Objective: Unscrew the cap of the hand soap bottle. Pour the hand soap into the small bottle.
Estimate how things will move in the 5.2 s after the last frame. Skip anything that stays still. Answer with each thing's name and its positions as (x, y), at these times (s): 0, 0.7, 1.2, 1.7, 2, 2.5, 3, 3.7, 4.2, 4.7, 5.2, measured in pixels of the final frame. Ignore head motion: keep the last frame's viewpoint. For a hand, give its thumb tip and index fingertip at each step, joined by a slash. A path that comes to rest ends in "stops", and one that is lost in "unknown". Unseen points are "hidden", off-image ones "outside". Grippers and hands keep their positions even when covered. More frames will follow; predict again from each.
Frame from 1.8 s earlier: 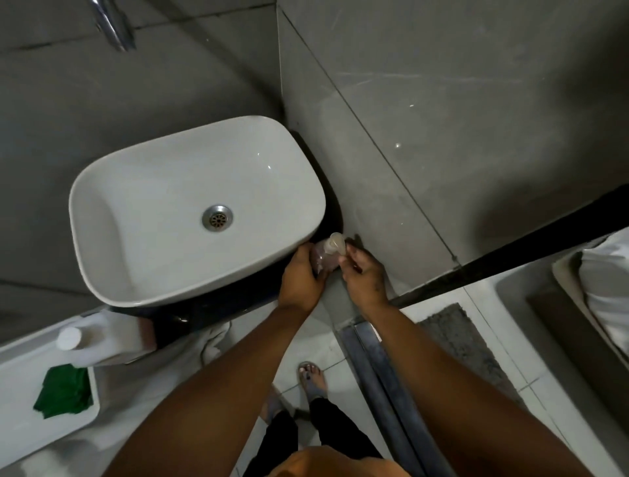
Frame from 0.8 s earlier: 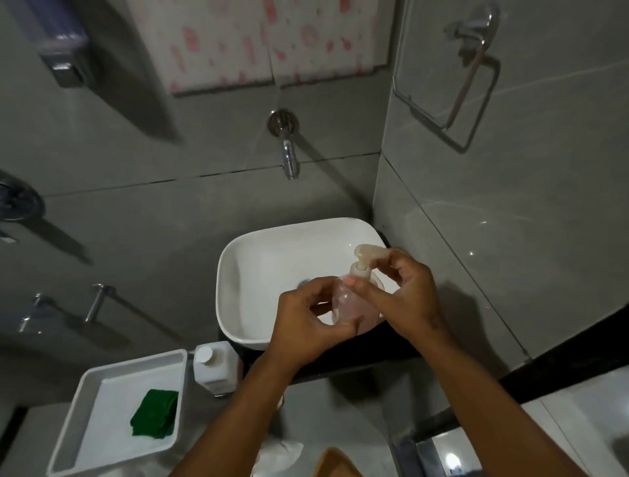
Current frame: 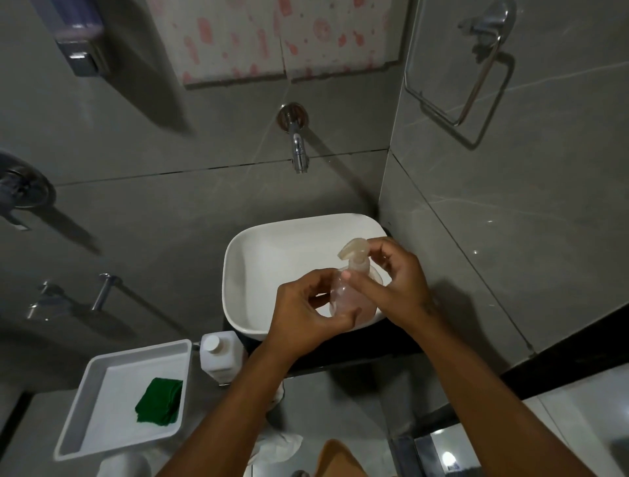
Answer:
small clear bottle of pink soap: (354, 298) (341, 300) (339, 299) (319, 301) (291, 314) (260, 336) (264, 334) (407, 336) (407, 329) stops
pump dispenser top with tube: (357, 255) (350, 253) (346, 251) (401, 228) (346, 355) (328, 354) stops
left hand: (356, 306)/(344, 270) (346, 309)/(334, 274) (342, 311)/(333, 274) (321, 319)/(310, 283) (295, 331)/(284, 297) (263, 354)/(248, 316) (267, 353)/(254, 317) (404, 344)/(395, 321) (402, 342)/(397, 318) (392, 358)/(379, 333) (229, 403)/(210, 378)
right hand: (347, 270)/(353, 252) (335, 274)/(348, 242) (337, 265)/(343, 255) (394, 241)/(406, 222) (351, 365)/(346, 350) (326, 346)/(332, 356) (334, 352)/(333, 348) (426, 338)/(419, 336) (421, 338)/(419, 333) (424, 348)/(423, 350) (273, 359)/(272, 363)

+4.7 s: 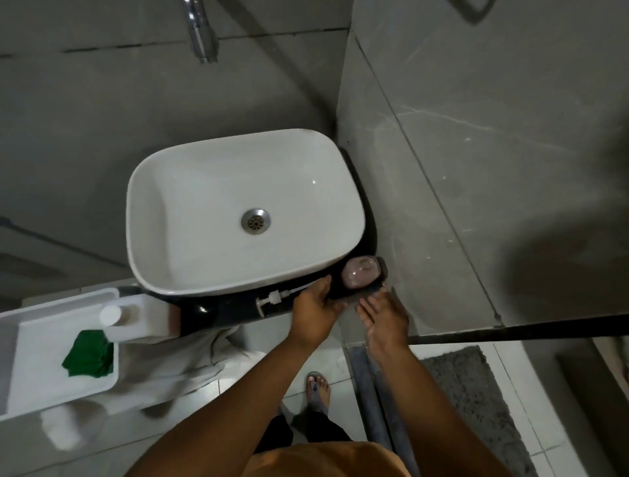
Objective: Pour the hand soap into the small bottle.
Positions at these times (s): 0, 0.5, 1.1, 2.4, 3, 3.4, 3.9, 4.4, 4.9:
white rectangular hand soap bottle: (143, 319) (143, 319) (125, 321) (112, 253) (111, 262) (120, 269) (118, 324) (82, 344) (118, 320)
white round screw cap: (111, 315) (111, 315) (102, 297) outside (0, 201) outside (225, 321) (216, 313) (217, 312)
left hand: (343, 306)/(331, 278) (154, 369)/(128, 345) (130, 342)/(100, 308) (109, 270)/(76, 211) (116, 285)/(77, 233) (122, 296)/(88, 239) (123, 354)/(94, 308) (97, 372)/(60, 329) (126, 355)/(106, 309)
right hand: (377, 293)/(377, 292) (202, 320)/(204, 321) (143, 303)/(140, 307) outside/(31, 166) outside/(11, 173) (25, 206)/outside (226, 328)/(227, 309) (217, 322)/(225, 310) (321, 298)/(350, 293)

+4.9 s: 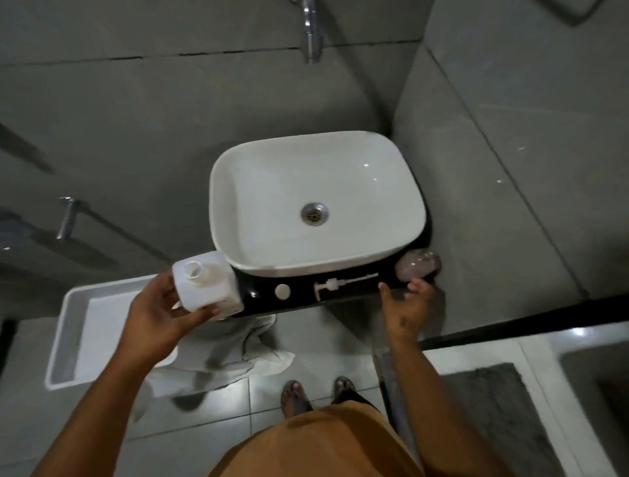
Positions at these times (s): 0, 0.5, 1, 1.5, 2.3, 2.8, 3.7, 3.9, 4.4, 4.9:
small clear bottle of pink soap: (416, 266) (419, 262) (394, 255) (351, 237) (353, 239) (349, 239) (351, 234) stops
white rectangular hand soap bottle: (208, 286) (227, 278) (254, 239) (259, 202) (266, 204) (264, 197) (269, 195) (268, 195) (269, 192) (265, 191)
left hand: (214, 318)/(199, 275) (233, 310)/(218, 269) (261, 270)/(237, 207) (256, 239)/(250, 165) (251, 246)/(262, 159) (240, 240)/(258, 156) (239, 236)/(264, 153) (240, 237)/(264, 155) (237, 235)/(263, 150) (232, 235)/(257, 150)
right hand: (380, 286)/(408, 283) (396, 266)/(428, 257) (369, 278)/(410, 229) (334, 266)/(364, 205) (338, 268)/(364, 206) (333, 268)/(358, 207) (333, 262)/(361, 201) stops

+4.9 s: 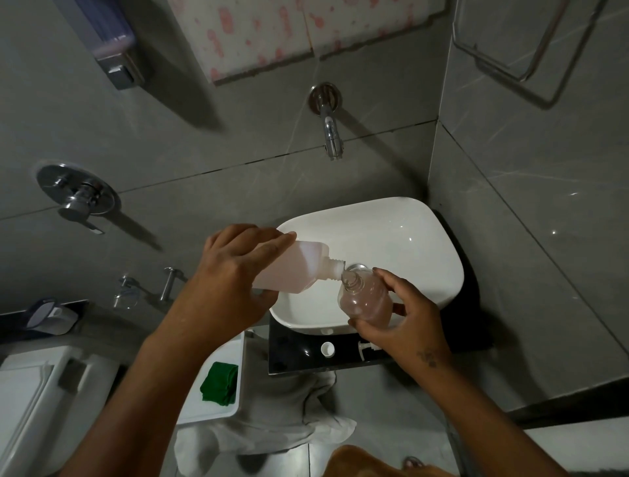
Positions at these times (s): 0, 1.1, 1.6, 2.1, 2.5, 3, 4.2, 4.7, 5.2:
small clear bottle of pink soap: (365, 297) (367, 299) (368, 301) (368, 302) (367, 301) (366, 301) (374, 300) (396, 324) (405, 332)
white rectangular hand soap bottle: (291, 267) (288, 266) (287, 269) (287, 268) (287, 267) (286, 271) (278, 283) (237, 352) (237, 352)
left hand: (268, 300)/(284, 238) (264, 300)/(281, 239) (262, 299)/(280, 239) (262, 299)/(279, 238) (263, 297)/(279, 236) (262, 299)/(280, 240) (293, 309)/(278, 257) (263, 370)/(258, 335) (268, 371)/(262, 338)
right hand: (351, 322)/(373, 270) (351, 323)/(374, 270) (351, 326)/(374, 271) (353, 325)/(374, 273) (351, 325)/(374, 273) (350, 326)/(373, 274) (358, 328)/(379, 278) (382, 355)/(400, 306) (394, 363)/(406, 318)

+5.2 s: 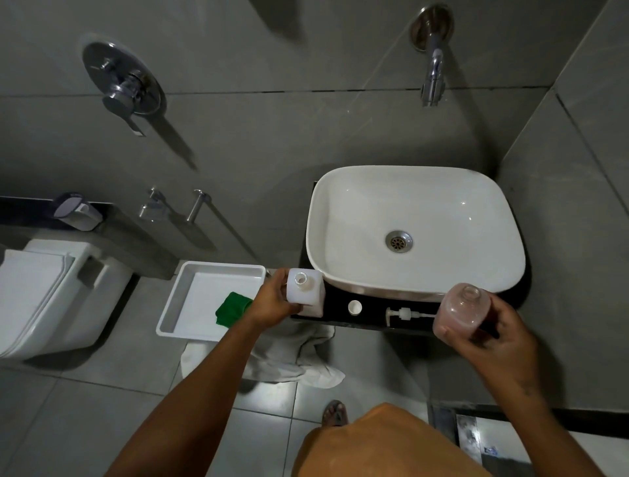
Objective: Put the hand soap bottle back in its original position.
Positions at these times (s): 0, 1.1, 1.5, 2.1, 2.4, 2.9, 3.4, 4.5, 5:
small clear bottle of pink soap: (462, 312) (512, 342) (516, 348) (495, 323) (477, 314) (464, 309) (476, 292) (472, 274) (468, 267)
pump dispenser top with tube: (405, 314) (416, 314) (423, 313) (459, 262) (490, 246) (498, 270) (504, 255) (518, 228) (505, 214)
white rectangular hand soap bottle: (306, 291) (327, 275) stops
left hand: (296, 314)/(296, 281) (404, 327)/(405, 309) (408, 320)/(409, 310) (434, 268)/(440, 248) (469, 260)/(472, 204) (481, 288)/(506, 228) (492, 284)/(490, 239) (490, 260)/(501, 228) (497, 245)/(485, 216)
right hand: (439, 339)/(468, 298) (486, 366)/(523, 325) (488, 369)/(525, 328) (468, 345)/(502, 303) (453, 337)/(490, 294) (441, 332)/(475, 288) (454, 311)/(487, 263) (446, 292)/(478, 246) (446, 288)/(479, 240)

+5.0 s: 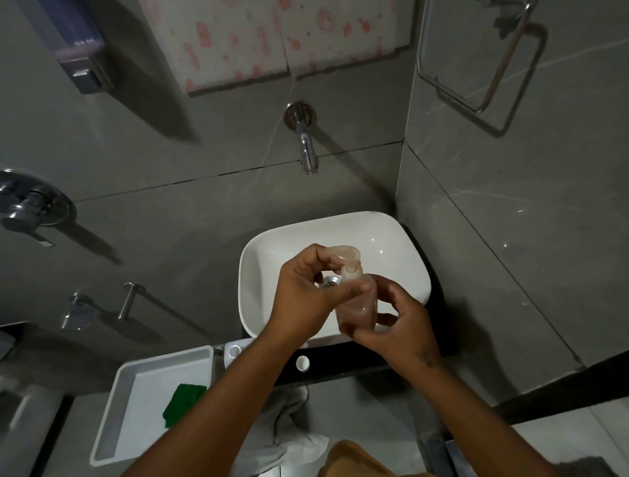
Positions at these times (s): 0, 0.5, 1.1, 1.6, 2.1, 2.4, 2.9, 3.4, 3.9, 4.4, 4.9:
small clear bottle of pink soap: (357, 305) (357, 303) (359, 303) (360, 302) (359, 302) (361, 302) (366, 298) (390, 294) (427, 340) (430, 337) (430, 334)
pump dispenser top with tube: (349, 262) (357, 263) (359, 268) (359, 262) (362, 267) (363, 269) (366, 266) (389, 270) (438, 325) (436, 324) (435, 321)
left hand: (367, 282)/(349, 263) (359, 283)/(358, 261) (367, 286)/(362, 265) (365, 283)/(364, 264) (364, 282)/(361, 262) (363, 282)/(367, 264) (355, 284)/(350, 249) (390, 318)/(374, 283) (421, 352)/(417, 332) (426, 347)/(421, 325) (427, 343)/(423, 326)
right hand: (343, 329)/(361, 279) (343, 326)/(360, 278) (347, 324)/(363, 278) (347, 323)/(364, 277) (345, 321)/(362, 275) (347, 322)/(364, 276) (349, 317)/(368, 275) (398, 290)/(408, 277) (446, 336)/(444, 330) stops

